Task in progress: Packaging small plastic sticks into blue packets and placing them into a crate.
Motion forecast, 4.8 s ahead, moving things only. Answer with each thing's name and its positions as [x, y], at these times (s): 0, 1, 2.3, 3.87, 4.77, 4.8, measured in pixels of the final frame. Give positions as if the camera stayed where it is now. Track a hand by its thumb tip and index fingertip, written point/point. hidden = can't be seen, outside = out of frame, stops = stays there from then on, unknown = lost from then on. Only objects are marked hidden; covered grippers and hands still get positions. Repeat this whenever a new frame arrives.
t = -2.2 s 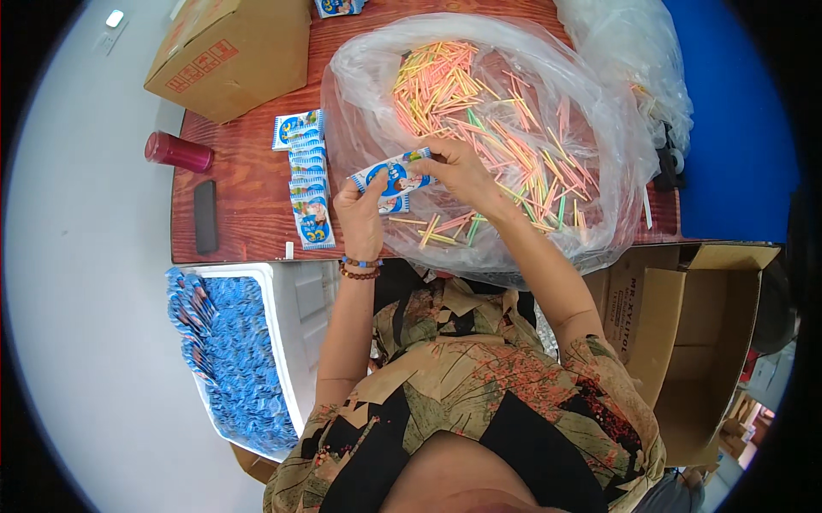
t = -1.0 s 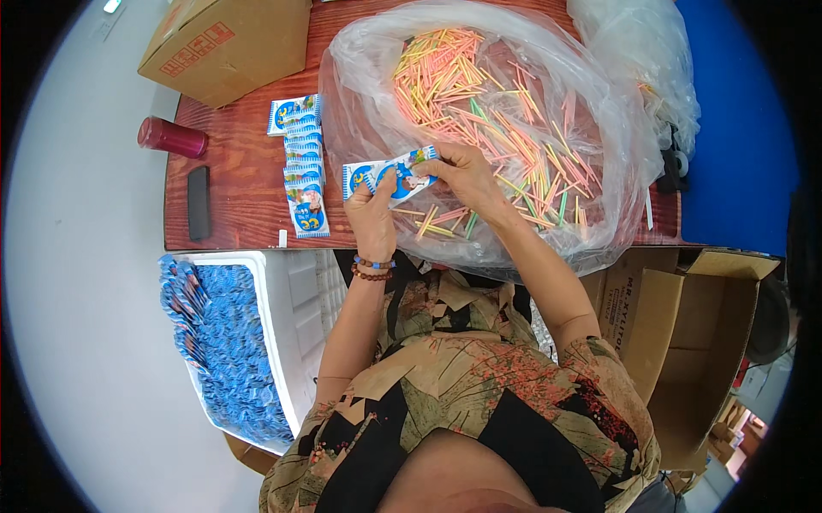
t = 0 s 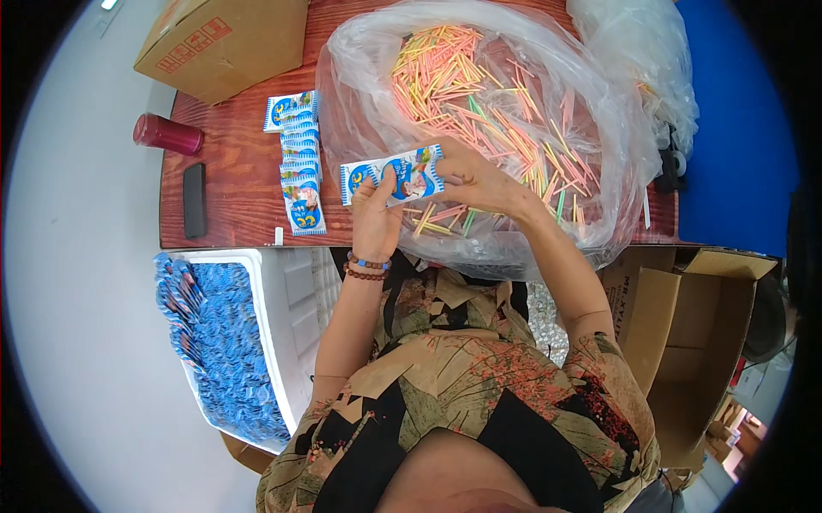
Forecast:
bunch of pink and yellow sticks: hidden hidden [486, 63] [505, 84] [462, 144] [461, 144]
left hand: [386, 169]/[393, 166] [385, 173]/[400, 175] [371, 180]/[390, 177] [373, 170]/[390, 169] [382, 163]/[396, 159] [382, 163]/[396, 158]
right hand: [433, 194]/[418, 179] [436, 190]/[420, 177] [491, 75]/[496, 74] [499, 72]/[487, 70] [473, 132]/[457, 119] [469, 134]/[454, 121]

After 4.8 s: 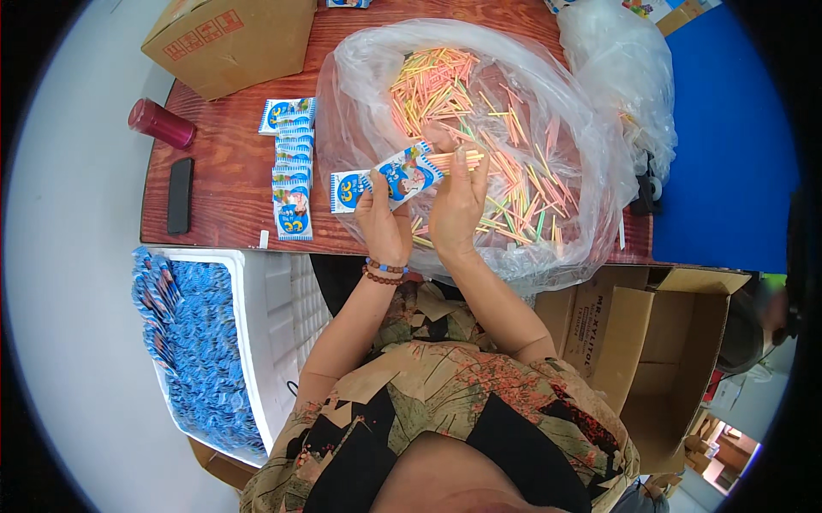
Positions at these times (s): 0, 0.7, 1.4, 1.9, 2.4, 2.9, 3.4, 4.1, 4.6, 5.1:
blue and white packet: [405, 176] [392, 164] [391, 166] [296, 216] stops
blue and white packet: [353, 190] [353, 190] [353, 190] [353, 190] [347, 194] [355, 192] [369, 187] [399, 181] stops
bunch of pink and yellow sticks: [453, 160] [410, 155] hidden hidden hidden hidden hidden hidden hidden hidden
left hand: [374, 175]/[387, 171] [363, 169]/[386, 151] [367, 179]/[343, 151] [291, 218]/[282, 205] [303, 224]/[267, 210] [290, 223]/[256, 212] [374, 178]/[373, 172] [368, 173]/[374, 174] [374, 174]/[386, 177] [373, 184]/[387, 185]
right hand: [463, 151]/[448, 138] [401, 175]/[403, 149] [416, 172]/[408, 165] [304, 202]/[316, 206] [375, 180]/[382, 166] [384, 172]/[390, 167] [401, 167]/[401, 171] [425, 165]/[420, 167] [415, 205]/[403, 185] [447, 114]/[440, 99]

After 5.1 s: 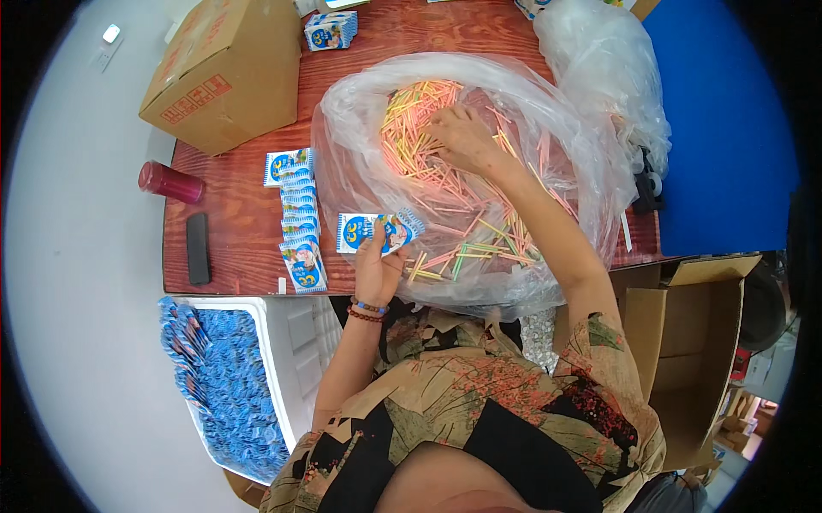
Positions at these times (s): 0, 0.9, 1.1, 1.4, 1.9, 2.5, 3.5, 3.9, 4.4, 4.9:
blue and white packet: [397, 231] [400, 237] [400, 239] [403, 239] [397, 241] [404, 238] [402, 239] [401, 239] [400, 241] [415, 217]
bunch of pink and yellow sticks: hidden [438, 119] [460, 107] [458, 130] [435, 122] [464, 110] [451, 138] [480, 125] [459, 146] [472, 163]
left hand: [376, 225]/[389, 224] [378, 228]/[393, 224] [377, 229]/[391, 223] [377, 228]/[391, 223] [377, 231]/[392, 224] [385, 230]/[391, 223] [383, 231]/[391, 223] [383, 231]/[390, 223] [381, 230]/[389, 223] [391, 208]/[406, 209]
right hand: [438, 145]/[430, 132] [437, 128]/[433, 111] [449, 118]/[445, 108] [447, 136]/[444, 127] [443, 128]/[441, 123] [456, 119]/[453, 106] [443, 147]/[443, 141] [467, 129]/[460, 127] [447, 147]/[453, 144] [477, 149]/[465, 146]

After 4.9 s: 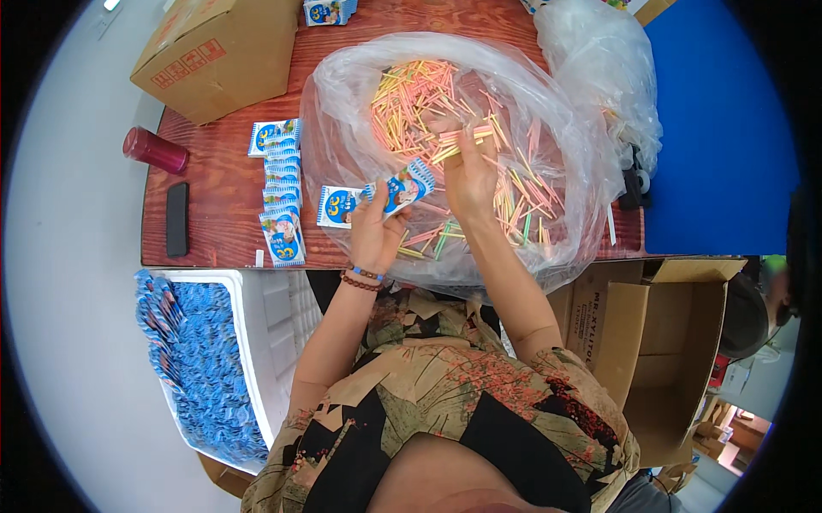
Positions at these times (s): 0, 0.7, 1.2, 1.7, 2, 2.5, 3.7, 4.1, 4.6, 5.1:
blue and white packet: [403, 189] [406, 190] [407, 189] [406, 185] [406, 186] [404, 179] [411, 186] [327, 202] [289, 218] [287, 222]
bunch of pink and yellow sticks: [464, 141] [457, 159] [446, 170] [433, 165] [433, 164] hidden hidden hidden hidden hidden
left hand: [378, 183]/[393, 185] [378, 185]/[393, 185] [382, 184]/[396, 183] [384, 180]/[400, 174] [385, 182]/[401, 173] [378, 177]/[399, 168] [412, 197]/[416, 190] [325, 227]/[293, 211] [310, 219]/[254, 211] [313, 213]/[260, 210]
right hand: [470, 128]/[458, 124] [455, 152]/[454, 148] [445, 163]/[441, 161] [446, 158]/[419, 137] [422, 160]/[411, 137] [424, 171]/[420, 141] [428, 171]/[419, 167] [336, 192]/[335, 192] [277, 161]/[285, 145] [278, 172]/[283, 160]

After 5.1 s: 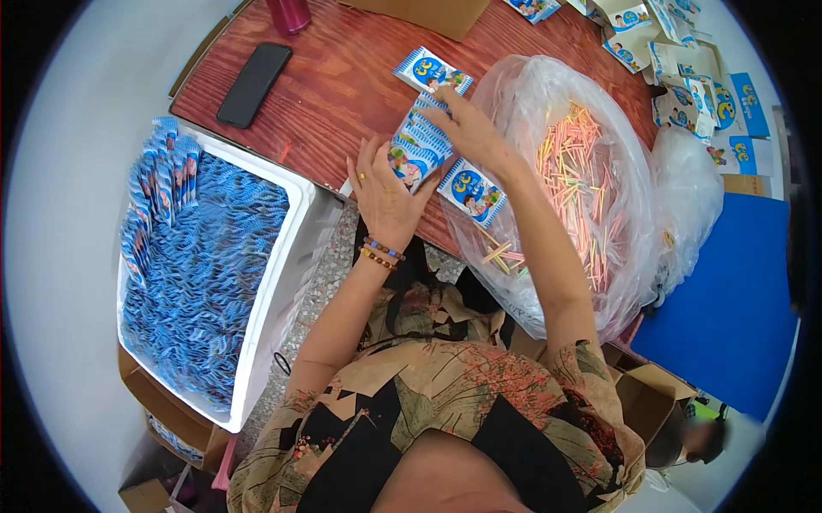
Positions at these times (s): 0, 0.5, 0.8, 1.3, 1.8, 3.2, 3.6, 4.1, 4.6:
batch of filled blue packets: [419, 141] [408, 165] [402, 158] [412, 151] [173, 216] [159, 213] [158, 201] [166, 221] [166, 221]
left hand: [434, 174]/[386, 137] [433, 189]/[383, 142] [431, 182]/[382, 137] [427, 169]/[389, 131] [202, 224]/[160, 208] [181, 235]/[142, 214] [168, 226]/[135, 209] [414, 178]/[421, 154] [453, 189]/[459, 151]
right hand: [426, 113]/[431, 103] [418, 142]/[423, 132] [417, 144]/[415, 131] [401, 162]/[410, 130] [173, 225]/[173, 190] [320, 203]/[306, 189] [419, 206]/[418, 193] [477, 196]/[492, 182] [499, 184]/[501, 183]

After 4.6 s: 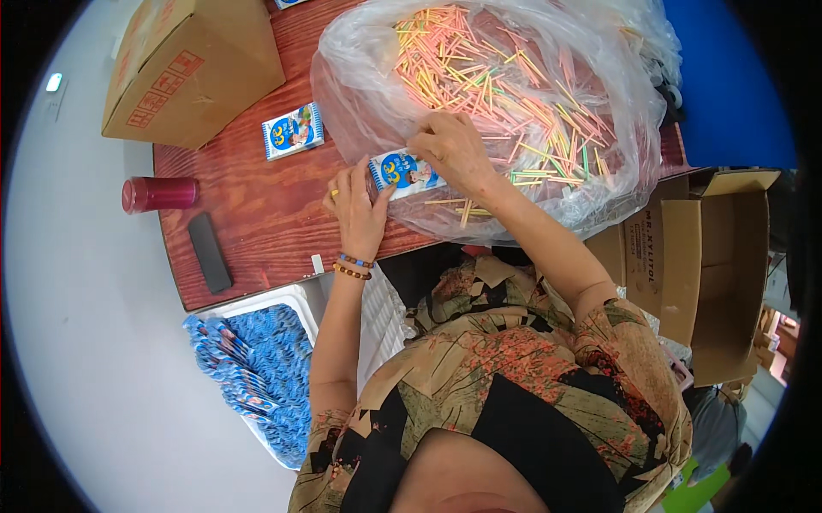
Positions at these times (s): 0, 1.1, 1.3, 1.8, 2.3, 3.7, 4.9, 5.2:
blue and white packet: [406, 172] [449, 157] [457, 152] [459, 147] [460, 152] [426, 194] stops
bunch of pink and yellow sticks: hidden hidden hidden hidden hidden hidden [438, 53] [470, 80]
left hand: [393, 188]/[365, 158] [422, 152]/[424, 150] [428, 150]/[431, 147] [417, 152]/[427, 152] [417, 151]/[430, 149] [398, 183]/[413, 168] stops
right hand: [417, 151]/[418, 148] [461, 146]/[457, 145] [468, 141]/[473, 148] [494, 137]/[485, 124] [481, 171]/[475, 148] [433, 63]/[435, 64] [435, 70]/[433, 69] [457, 87]/[453, 80]

